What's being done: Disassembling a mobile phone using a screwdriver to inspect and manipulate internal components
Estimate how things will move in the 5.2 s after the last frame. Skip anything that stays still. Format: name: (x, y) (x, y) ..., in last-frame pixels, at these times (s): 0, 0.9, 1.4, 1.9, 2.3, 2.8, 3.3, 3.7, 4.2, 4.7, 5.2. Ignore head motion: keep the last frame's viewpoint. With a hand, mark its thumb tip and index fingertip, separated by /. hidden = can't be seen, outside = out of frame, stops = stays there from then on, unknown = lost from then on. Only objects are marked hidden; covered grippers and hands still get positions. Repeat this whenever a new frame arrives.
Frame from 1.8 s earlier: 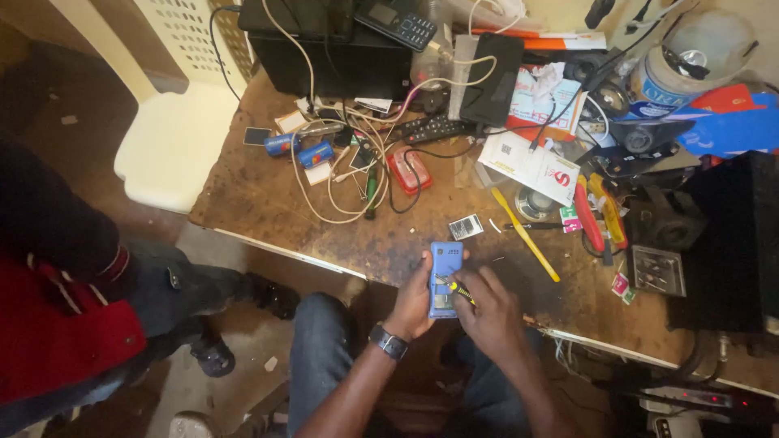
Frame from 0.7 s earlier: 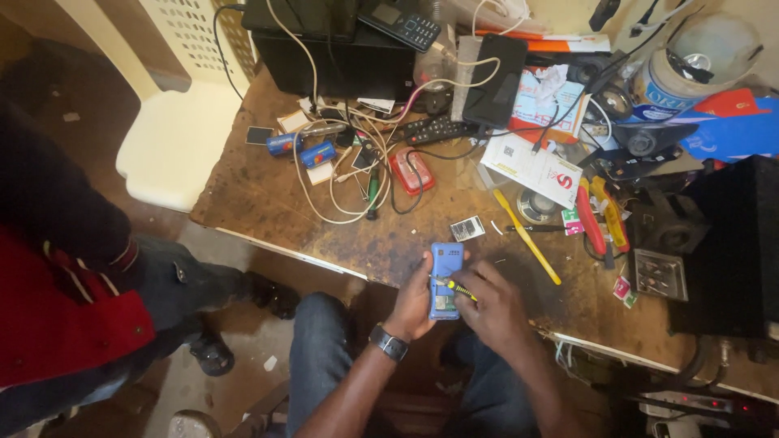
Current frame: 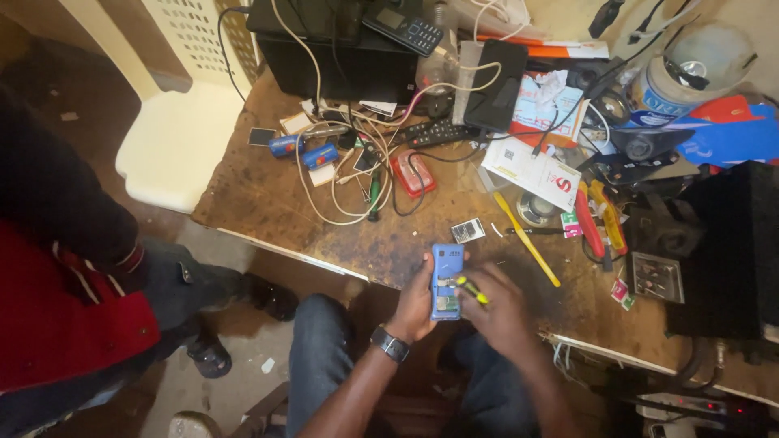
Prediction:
yellow and black screwdriver: (471, 290) (464, 306) (465, 307) (465, 308) (462, 300) (469, 297) (475, 296) (486, 291) (472, 293) (487, 299) (510, 303)
black smartphone: (497, 85) (498, 84) (521, 92) (517, 104) stops
left hand: (429, 255)/(460, 252) (456, 269)/(468, 257) (459, 269)/(471, 257) (460, 268)/(471, 257) (458, 262)/(470, 251) (465, 260)/(478, 249) (457, 256)/(478, 253) (438, 248)/(482, 253) (468, 262)/(479, 252) (438, 251)/(478, 254) (435, 247)/(477, 252)
right hand: (459, 294)/(454, 278) (466, 118)/(513, 90) (507, 117)/(542, 106) (493, 115)/(531, 77) (512, 156)/(529, 144) (469, 316)/(479, 293) (475, 310)/(480, 291) (489, 307)/(493, 286) (474, 307)/(480, 290) (491, 309)/(494, 297) (520, 313)/(525, 301)

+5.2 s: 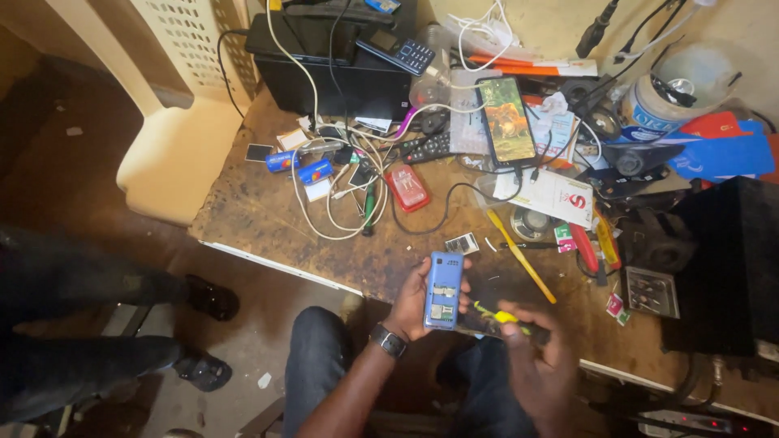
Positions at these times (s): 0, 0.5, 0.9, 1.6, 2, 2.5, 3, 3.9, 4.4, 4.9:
blue mobile phone: (443, 291) (443, 291) (441, 292) (445, 292) (445, 293) (444, 293) (442, 292) (446, 292) (443, 294) (410, 308)
yellow and black screwdriver: (502, 316) (476, 321) (494, 320) (459, 303) (458, 301) (451, 320) (452, 319) (451, 323) (448, 327) (474, 267)
left hand: (428, 259)/(470, 264) (427, 260)/(470, 266) (426, 260)/(468, 267) (429, 260)/(467, 266) (429, 261)/(468, 267) (429, 261)/(467, 266) (425, 260)/(465, 264) (428, 260)/(467, 265) (425, 261)/(464, 264) (390, 276)/(429, 275)
right hand: (511, 326)/(516, 314) (481, 334)/(485, 313) (500, 331)/(505, 317) (466, 315)/(453, 292) (460, 310)/(451, 294) (464, 328)/(448, 300) (461, 328)/(447, 303) (465, 333)/(448, 301) (462, 333)/(446, 305) (472, 275)/(474, 256)

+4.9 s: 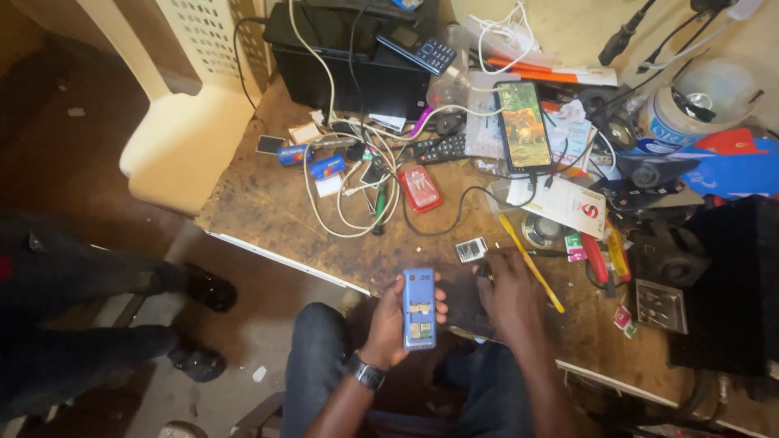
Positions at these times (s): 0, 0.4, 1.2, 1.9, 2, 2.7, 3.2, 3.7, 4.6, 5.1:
blue mobile phone: (419, 309) (402, 326) (460, 293) (456, 294) (455, 294) (456, 294) (456, 294) (458, 296) (463, 238) (466, 242)
yellow and black screwdriver: (484, 271) (441, 266) (495, 332) (470, 328) (467, 330) (461, 328) (464, 327) (469, 325) (515, 289) (545, 290)
flat phone battery: (471, 249) (435, 249) (390, 246) stops
left hand: (400, 276)/(439, 277) (381, 294)/(421, 292) (445, 257)/(486, 267) (439, 262)/(479, 266) (440, 261)/(480, 265) (439, 262)/(479, 267) (440, 262)/(478, 267) (440, 263)/(479, 267) (440, 206)/(488, 216) (443, 206)/(496, 207)
right hand: (482, 279)/(485, 260) (440, 274)/(443, 245) (484, 319)/(480, 307) (483, 328)/(467, 305) (484, 336)/(468, 304) (480, 331)/(461, 301) (474, 317)/(464, 303) (467, 316)/(466, 305) (502, 273)/(491, 261) (549, 316)/(538, 261)

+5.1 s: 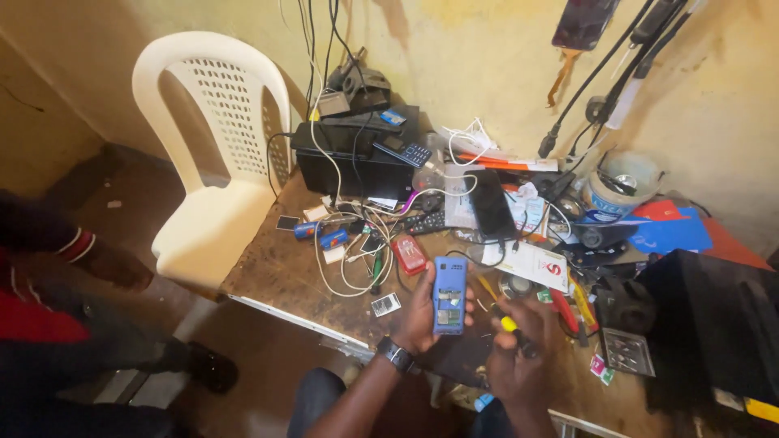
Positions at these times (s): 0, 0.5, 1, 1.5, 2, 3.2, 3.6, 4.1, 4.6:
blue mobile phone: (449, 296) (456, 299) (459, 295) (459, 298) (456, 308) (444, 338) (443, 331) (443, 338) (435, 339)
yellow and black screwdriver: (506, 322) (480, 330) (501, 333) (504, 346) (514, 349) (467, 362) (456, 354) (466, 351) (471, 340)
left hand: (428, 265)/(472, 266) (436, 263)/(482, 268) (437, 262)/(484, 267) (439, 265)/(486, 270) (437, 276)/(479, 280) (425, 310)/(461, 312) (426, 303)/(457, 305) (425, 313)/(451, 310) (416, 312)/(449, 311)
right hand: (507, 339)/(502, 302) (475, 318)/(475, 308) (488, 325)/(480, 309) (501, 359)/(492, 329) (499, 330)/(496, 327) (455, 360)/(452, 346) (453, 359)/(447, 343) (448, 349)/(451, 340) (456, 342)/(455, 345)

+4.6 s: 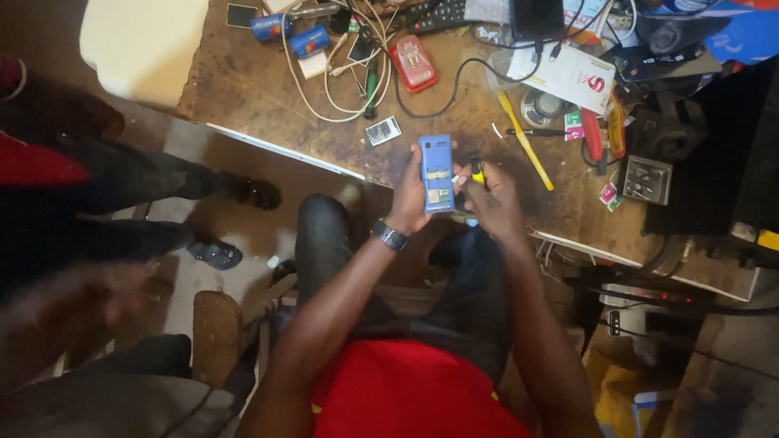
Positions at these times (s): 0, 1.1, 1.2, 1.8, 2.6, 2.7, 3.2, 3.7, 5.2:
blue mobile phone: (437, 174) (380, 189) (380, 188) (443, 186) (446, 180) (448, 177) (447, 172) (449, 175) (459, 183)
yellow and black screwdriver: (477, 174) (405, 154) (423, 151) (500, 194) (470, 135) stops
small white SIM card: (456, 179) (388, 158) (399, 152) stops
left hand: (417, 145)/(456, 142) (351, 169)/(389, 159) (354, 168)/(393, 157) (425, 155)/(471, 157) (427, 150)/(466, 151) (423, 149)/(462, 149) (435, 144)/(465, 147) (437, 147)/(462, 156) (450, 148)/(464, 150)
right hand: (461, 177)/(460, 181) (405, 159)/(401, 147) (415, 157)/(412, 148) (507, 212)/(495, 193) (480, 163)/(486, 162) (483, 185)/(487, 181) (453, 211)/(456, 193) (459, 210)/(456, 193) (471, 165)/(464, 139)

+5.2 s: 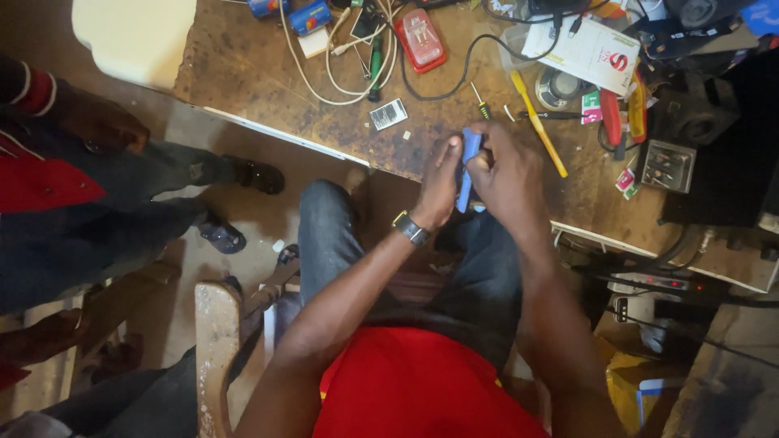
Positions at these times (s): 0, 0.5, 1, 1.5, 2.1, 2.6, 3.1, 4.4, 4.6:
blue mobile phone: (467, 170) (468, 171) (462, 172) (453, 158) (422, 169) (430, 171) (432, 176) (461, 186) (464, 190)
yellow and black screwdriver: (484, 112) (484, 112) (484, 112) (484, 112) (484, 112) (484, 112) (492, 132) (519, 120) (519, 120)
phone front cover: hidden hidden (471, 176) (462, 158) (481, 148) (458, 135) stops
left hand: (459, 134)/(473, 135) (484, 161)/(478, 145) (475, 158)/(480, 142) (453, 141)/(470, 135) (406, 151)/(439, 141) (408, 150)/(456, 147) (413, 153)/(460, 153) (441, 161)/(489, 163) (448, 166)/(494, 168)
right hand: (481, 151)/(474, 124) (489, 149)/(477, 129) (485, 150)/(482, 128) (459, 190)/(472, 165) (495, 167)/(497, 160) (478, 170)/(481, 160) (492, 155)/(508, 152) (500, 202)/(497, 197) (505, 198)/(501, 194)

